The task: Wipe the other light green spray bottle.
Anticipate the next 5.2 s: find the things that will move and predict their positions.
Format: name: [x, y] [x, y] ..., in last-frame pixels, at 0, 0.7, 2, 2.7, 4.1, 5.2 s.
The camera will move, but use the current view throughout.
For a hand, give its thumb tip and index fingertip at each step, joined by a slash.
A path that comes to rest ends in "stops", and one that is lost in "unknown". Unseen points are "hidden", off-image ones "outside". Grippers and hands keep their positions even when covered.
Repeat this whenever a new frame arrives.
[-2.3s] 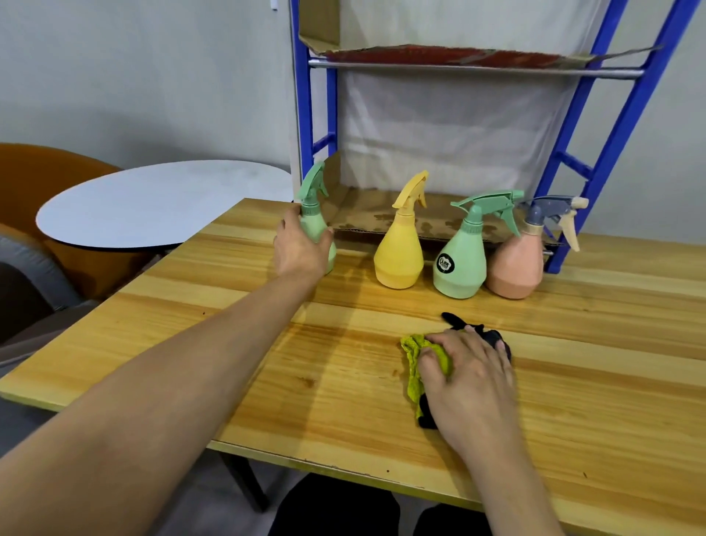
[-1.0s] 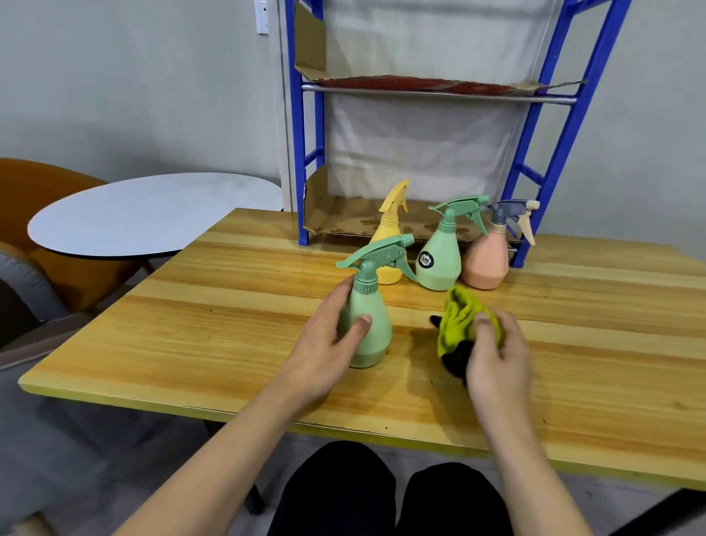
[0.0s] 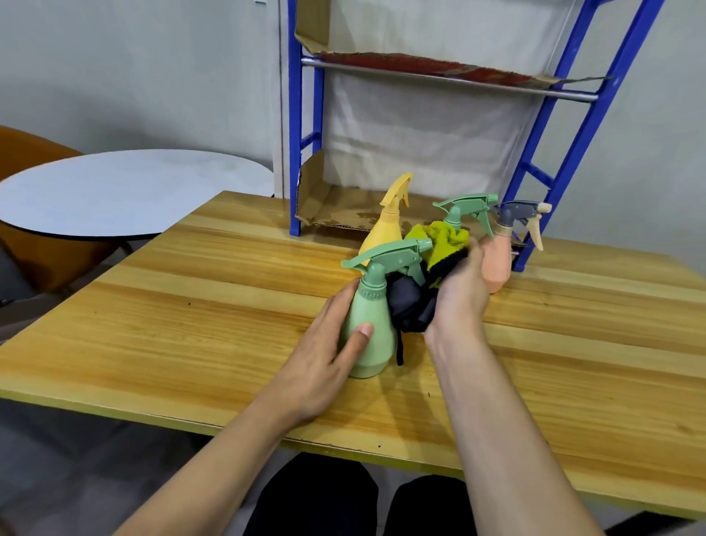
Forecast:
plain light green spray bottle: [371, 315] [369, 317] [372, 316] [367, 314] [366, 314] [350, 301]
yellow-green and black rag: [430, 269] [369, 237] [417, 221] [414, 288] [402, 324] [387, 344]
left hand: [368, 323]/[360, 274] [370, 326]/[358, 281] [372, 326]/[362, 280] [368, 325]/[361, 280] [368, 301]/[365, 271] [370, 290]/[346, 256]
right hand: [455, 238]/[434, 259] [358, 239]/[380, 201] [435, 176]/[419, 212] [441, 241]/[422, 268] [405, 310]/[388, 295] [391, 350]/[402, 317]

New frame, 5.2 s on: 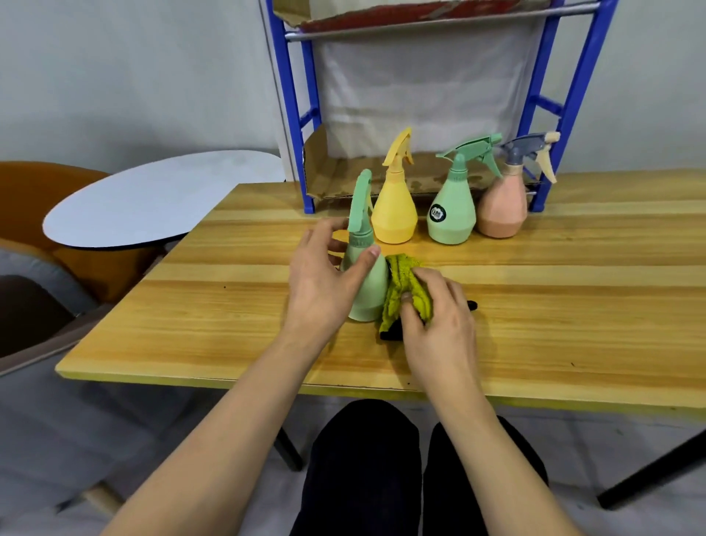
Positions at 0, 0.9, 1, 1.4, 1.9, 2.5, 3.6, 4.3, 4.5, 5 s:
plain light green spray bottle: [363, 260] [382, 264] [379, 264] [378, 261] [373, 263] [364, 263] [375, 269] [378, 270] [376, 270] [382, 255]
yellow-green and black rag: [404, 294] [417, 283] [410, 268] [405, 269] [415, 297] [416, 297] [418, 294] [410, 296] [407, 301] [430, 279]
left hand: [379, 246]/[353, 219] [378, 262]/[367, 230] [378, 260]/[369, 227] [379, 263]/[369, 229] [377, 265]/[359, 244] [353, 264]/[355, 237] [391, 266]/[357, 229] [381, 250]/[375, 228] [379, 249]/[372, 230] [370, 233]/[365, 226]
right hand: [408, 299]/[415, 268] [417, 262]/[409, 258] [408, 252]/[404, 245] [408, 257]/[406, 246] [415, 301]/[421, 265] [418, 291]/[421, 268] [420, 286]/[411, 268] [410, 282]/[408, 260] [406, 287]/[405, 268] [433, 253]/[428, 246]

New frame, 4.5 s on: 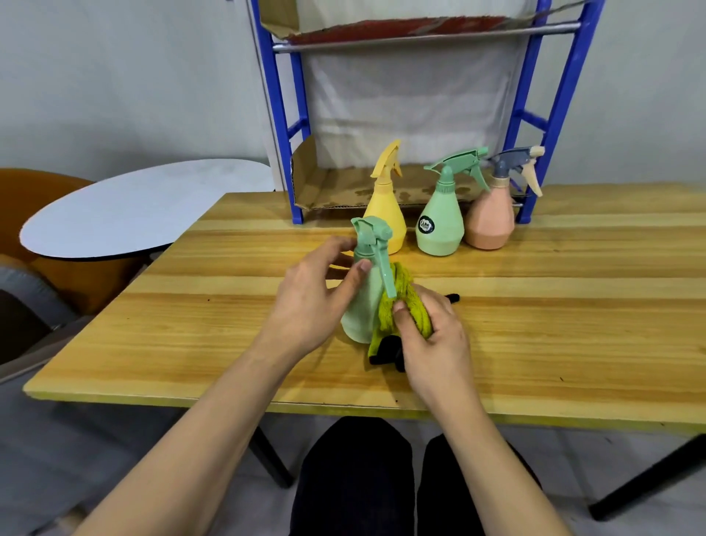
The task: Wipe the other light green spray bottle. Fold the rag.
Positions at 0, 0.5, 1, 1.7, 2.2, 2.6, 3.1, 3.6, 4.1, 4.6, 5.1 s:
plain light green spray bottle: [366, 284] [370, 268] [364, 271] [354, 268] [316, 268] [315, 244] [322, 212] stops
yellow-green and black rag: [398, 315] [419, 291] [411, 317] [374, 317] [377, 312] [374, 320] [366, 313] [345, 320] [349, 328] [346, 316] [370, 343]
left hand: [369, 262]/[362, 242] [360, 246]/[355, 238] [351, 248]/[345, 237] [352, 254]/[343, 243] [327, 241]/[302, 243] [327, 221]/[296, 229] [335, 196]/[295, 193] [285, 275]/[289, 274] [318, 305]/[334, 286] [293, 268]/[298, 266] [338, 334]/[345, 300]
right hand: [396, 301]/[395, 281] [423, 266]/[418, 259] [411, 289]/[413, 282] [377, 377]/[354, 327] [354, 346]/[359, 294] [366, 334]/[366, 301] [358, 322]/[358, 289] [341, 327]/[349, 285] [372, 313]/[373, 304] [372, 268]/[373, 269] [370, 319]/[372, 298]

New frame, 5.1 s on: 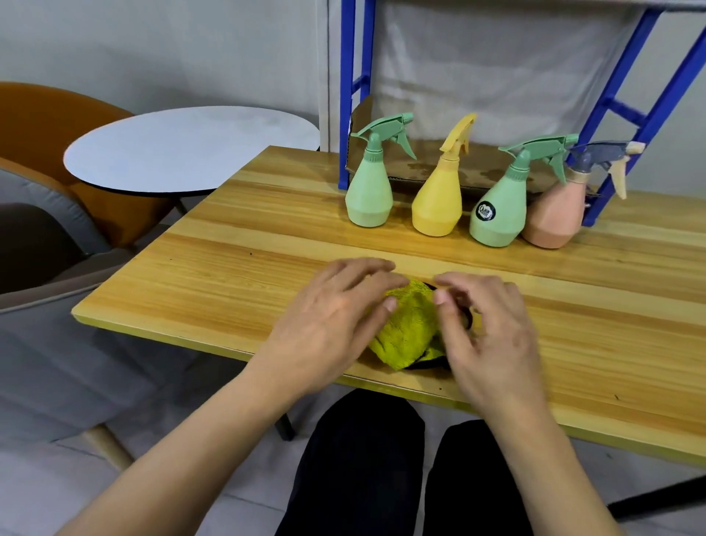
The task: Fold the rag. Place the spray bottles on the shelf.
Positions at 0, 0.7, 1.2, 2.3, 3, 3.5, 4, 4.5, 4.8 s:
yellow-green and black rag: [410, 324] [263, 296] [223, 284] [207, 283] stops
yellow spray bottle: [440, 186] [440, 186] [440, 186] [440, 186] [442, 191] [447, 189] outside outside outside
light green spray bottle with black sticker: [506, 198] [506, 198] [506, 198] [506, 198] [500, 193] [500, 191] outside outside outside
left hand: [392, 312]/[400, 277] [239, 310]/[248, 259] [190, 297]/[198, 248] [422, 223]/[419, 197] [456, 211]/[425, 179] [464, 215]/[432, 173] outside outside outside
right hand: [428, 302]/[429, 280] [247, 311]/[263, 258] [201, 293]/[225, 249] [492, 221]/[506, 202] [481, 200]/[519, 179] [475, 213]/[522, 172] outside outside outside

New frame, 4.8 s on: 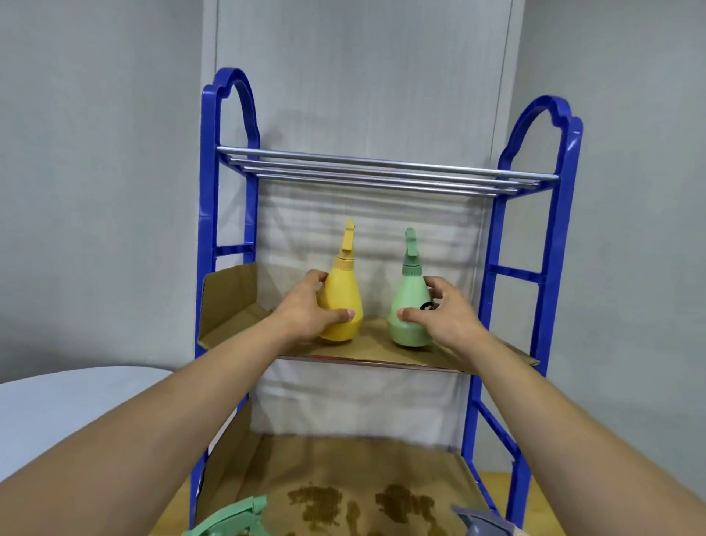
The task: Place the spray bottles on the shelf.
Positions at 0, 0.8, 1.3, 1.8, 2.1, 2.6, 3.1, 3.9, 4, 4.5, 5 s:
plain light green spray bottle: [229, 523] [229, 523] [229, 523] [229, 523] [229, 523] outside outside [289, 513] [302, 493] [326, 454] [325, 457]
pink spray bottle: [483, 524] [483, 524] [483, 524] [483, 524] [483, 524] outside [456, 535] outside [405, 518] [405, 454] [407, 465]
left hand: [354, 314]/[328, 278] [350, 312]/[323, 284] [351, 313]/[319, 281] [332, 361]/[330, 332] outside/[313, 505] outside outside outside/[261, 527] outside/[281, 502] [347, 500]/[314, 456] [344, 507]/[313, 452]
right hand: [399, 313]/[418, 280] [407, 313]/[427, 285] [407, 310]/[436, 282] [445, 357]/[450, 332] [448, 512]/[442, 488] outside outside outside outside/[414, 517] [393, 484]/[412, 444] [391, 510]/[422, 461]

